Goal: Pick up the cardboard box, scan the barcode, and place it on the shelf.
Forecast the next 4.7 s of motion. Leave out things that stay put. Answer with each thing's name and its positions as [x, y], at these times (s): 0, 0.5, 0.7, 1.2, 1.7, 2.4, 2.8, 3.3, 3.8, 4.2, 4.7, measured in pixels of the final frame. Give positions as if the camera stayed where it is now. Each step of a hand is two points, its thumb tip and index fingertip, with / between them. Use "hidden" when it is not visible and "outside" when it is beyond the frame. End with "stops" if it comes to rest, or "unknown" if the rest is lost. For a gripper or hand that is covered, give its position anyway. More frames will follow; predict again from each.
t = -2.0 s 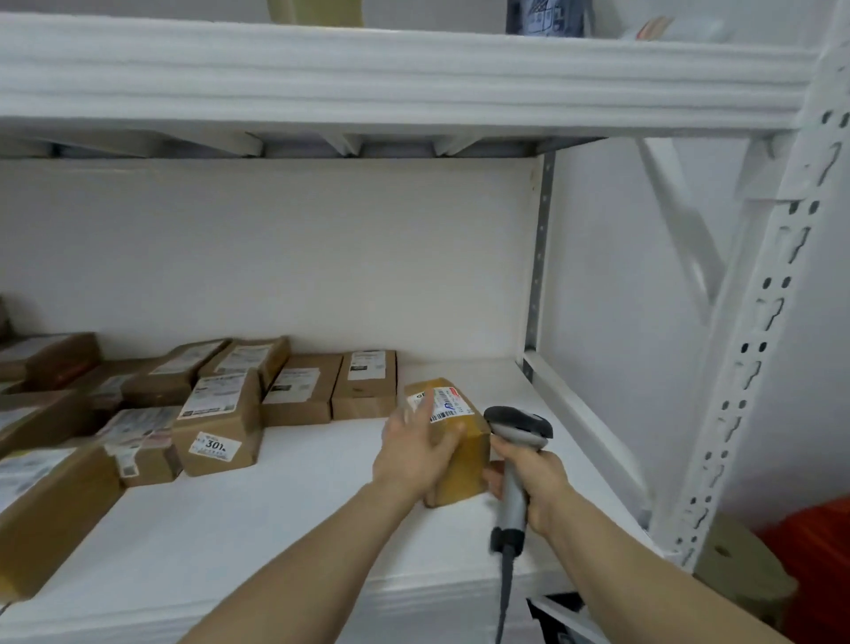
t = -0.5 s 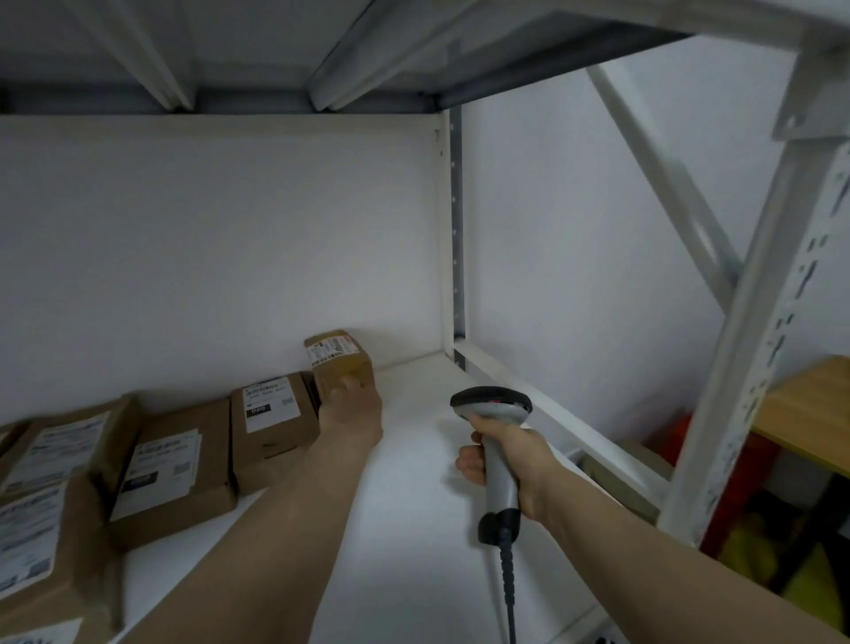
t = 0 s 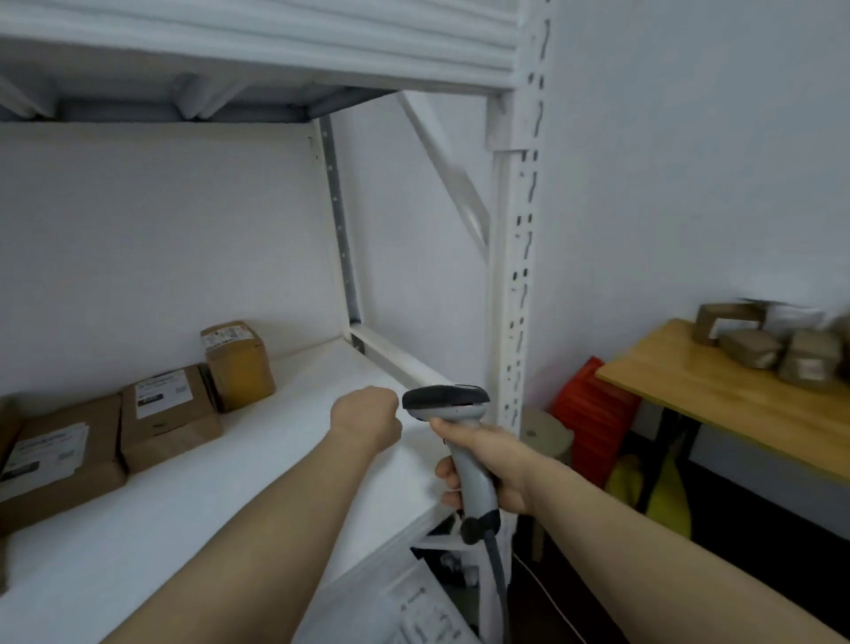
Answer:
gray barcode scanner: [460, 445] outside outside outside outside outside outside outside outside outside outside
left hand: [385, 413]/[384, 412] [838, 555]/[791, 550] outside outside outside outside outside outside outside outside outside
right hand: [425, 424]/[436, 440] outside outside outside outside outside outside outside outside outside outside

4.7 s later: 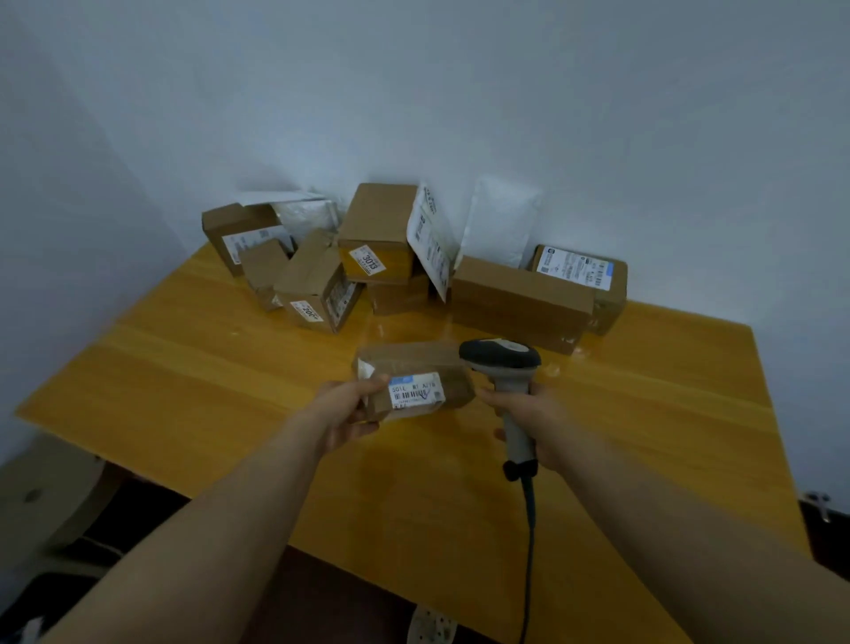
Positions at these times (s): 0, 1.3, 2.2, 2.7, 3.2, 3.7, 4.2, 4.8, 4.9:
gray barcode scanner: [510, 388] [515, 386] [486, 384] [472, 382] [460, 379] [460, 394] [327, 619] hidden hidden
small cardboard box with blue-marked label: [413, 380] [379, 334] [360, 334] [351, 335] [340, 333] [331, 360] outside hidden hidden
left hand: [391, 382]/[383, 393] [375, 341]/[358, 345] [355, 341]/[342, 344] [346, 343]/[334, 345] [338, 341]/[325, 344] [306, 344]/[310, 362] outside unknown
right hand: [474, 390]/[490, 384] [479, 414]/[497, 412] [451, 411]/[470, 410] [439, 408]/[457, 407] [427, 406]/[444, 405] [420, 429]/[436, 422] outside/[268, 617] unknown

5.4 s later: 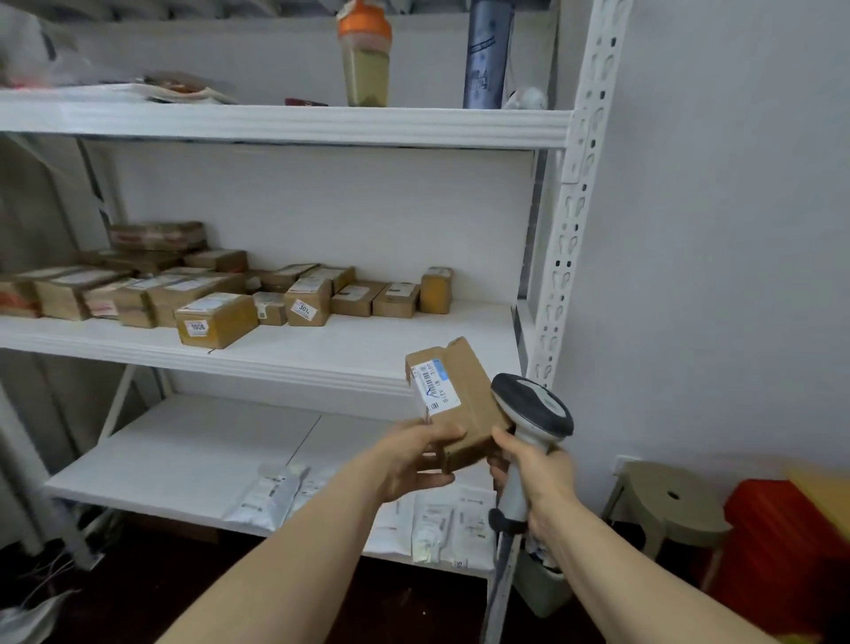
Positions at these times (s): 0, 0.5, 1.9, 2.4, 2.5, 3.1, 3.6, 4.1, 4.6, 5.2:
gray barcode scanner: [529, 438] [495, 385] [485, 317] [488, 316] [488, 315] [484, 351] [774, 605] hidden hidden hidden
small cardboard box with blue-marked label: [457, 401] [448, 361] [476, 314] [469, 303] [468, 303] [471, 303] [471, 303] hidden hidden hidden
left hand: [466, 431]/[458, 428] [446, 352]/[441, 361] [463, 324]/[480, 314] [452, 316]/[462, 305] [452, 317]/[461, 304] [462, 349]/[460, 352] [651, 544]/[644, 535] outside outside unknown
right hand: [488, 432]/[502, 434] [470, 374]/[477, 376] [467, 311]/[473, 316] [471, 310]/[476, 313] [471, 310]/[476, 312] [464, 348]/[469, 350] [711, 584]/[723, 596] unknown

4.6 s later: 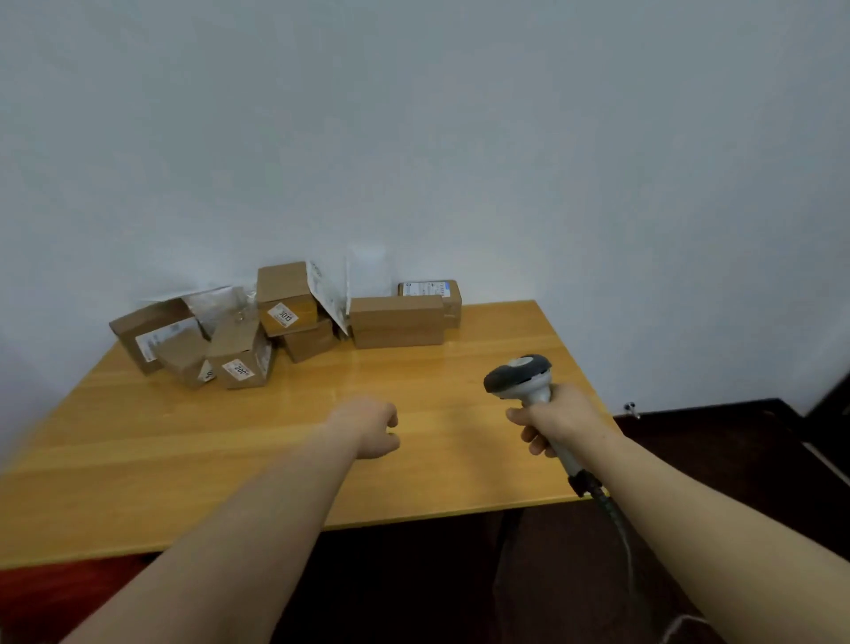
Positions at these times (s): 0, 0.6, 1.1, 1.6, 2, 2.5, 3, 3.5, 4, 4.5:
gray barcode scanner: [534, 401] [486, 305] [477, 308] [473, 315] [453, 331] [448, 314] [411, 303] [402, 294] stops
long cardboard box with red-marked label: [396, 321] [396, 321] [399, 319] [405, 355] [400, 369] [395, 331] [353, 315] [315, 325] [309, 324] [304, 329]
left hand: [398, 431]/[394, 417] [399, 329]/[407, 303] [392, 319]/[401, 285] [399, 326]/[390, 307] [363, 351]/[357, 366] [365, 320]/[355, 334] [323, 284]/[313, 288] [294, 285]/[271, 286] [288, 284]/[260, 286] [283, 287]/[254, 289]
right hand: [508, 412]/[519, 422] [467, 312]/[474, 315] [459, 313]/[465, 316] [454, 321]/[460, 325] [432, 332]/[442, 337] [426, 318]/[437, 321] [392, 316]/[399, 316] [385, 314]/[394, 310] stops

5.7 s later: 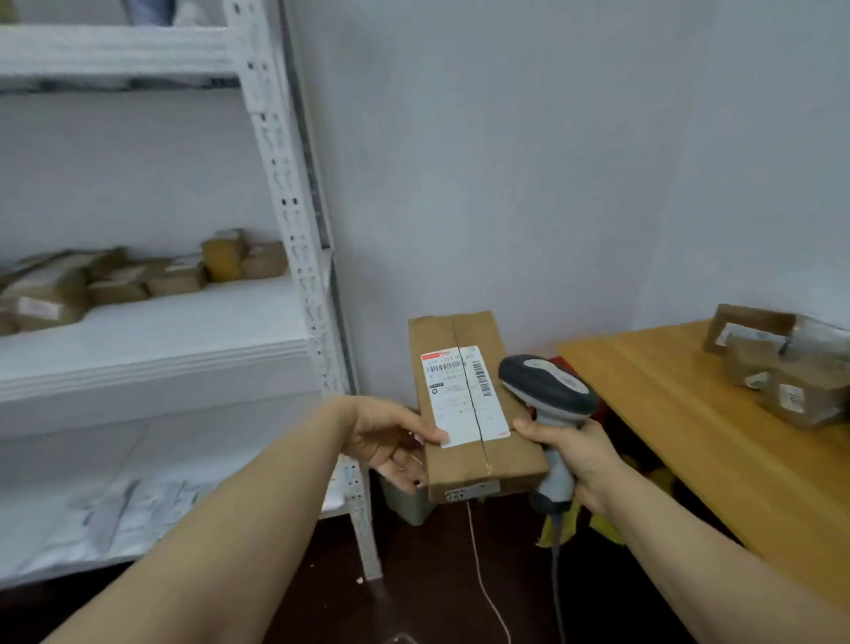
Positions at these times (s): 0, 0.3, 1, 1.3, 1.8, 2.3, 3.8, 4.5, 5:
gray barcode scanner: [552, 420] [305, 413] [210, 333] [227, 321] [263, 306] [265, 302] [392, 452] outside outside
long cardboard box with red-marked label: [470, 404] [200, 404] [122, 319] [158, 301] [214, 283] [228, 276] [239, 279] hidden hidden
left hand: [443, 449]/[452, 446] [186, 472]/[219, 447] [123, 338]/[135, 357] [155, 316]/[167, 336] [213, 303]/[223, 309] [233, 294]/[241, 293] [363, 409]/[358, 419] [705, 491]/[699, 489] [746, 395]/[743, 389]
right hand: [513, 429]/[521, 409] [255, 425]/[283, 403] [174, 332]/[197, 332] [195, 315]/[217, 323] [244, 292]/[261, 304] [250, 292]/[259, 298] [377, 436]/[379, 456] [834, 562]/outside [837, 427]/[849, 432]

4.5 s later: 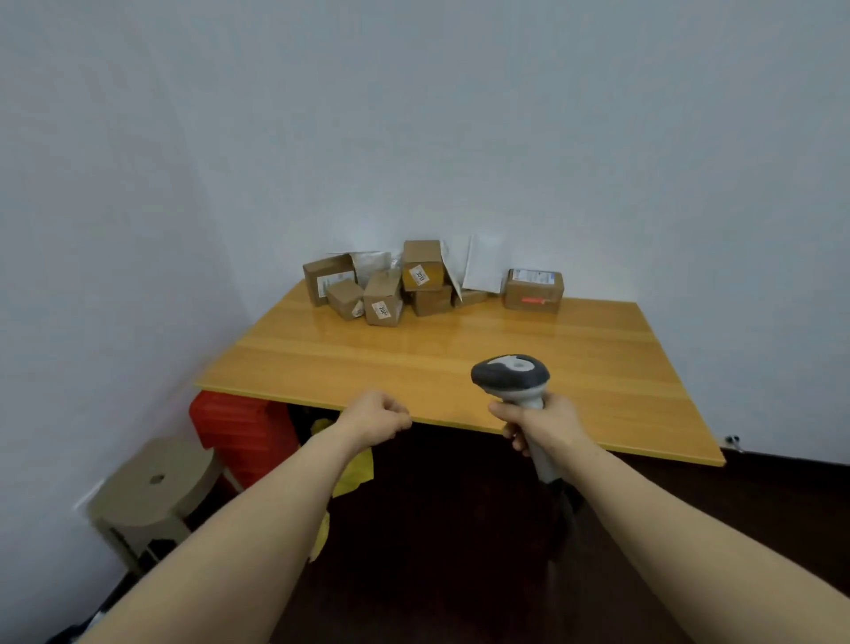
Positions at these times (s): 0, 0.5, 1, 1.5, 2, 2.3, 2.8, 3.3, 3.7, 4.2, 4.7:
gray barcode scanner: [525, 402] [440, 310] [401, 285] [401, 295] [415, 296] [455, 288] [511, 286] [524, 281] [527, 277] [517, 279] [453, 309]
small cardboard box with large white label: [345, 299] [345, 299] [345, 290] [337, 309] [348, 313] [385, 301] [414, 303] [415, 300] [415, 297] [403, 303] [390, 328]
left hand: [410, 422]/[407, 424] [368, 327]/[363, 323] [360, 293]/[356, 276] [357, 307]/[350, 295] [354, 307]/[351, 307] [395, 306]/[391, 304] [430, 318]/[417, 302] [433, 316]/[418, 299] [435, 313]/[418, 297] [424, 317]/[401, 305] [397, 333]/[392, 333]
right hand: [488, 407]/[503, 415] [421, 318]/[426, 317] [388, 293]/[392, 291] [387, 301]/[393, 300] [400, 304]/[404, 305] [434, 293]/[437, 298] [484, 302]/[500, 301] [499, 298]/[513, 295] [501, 293]/[515, 292] [490, 292]/[500, 293] [423, 313]/[428, 310]

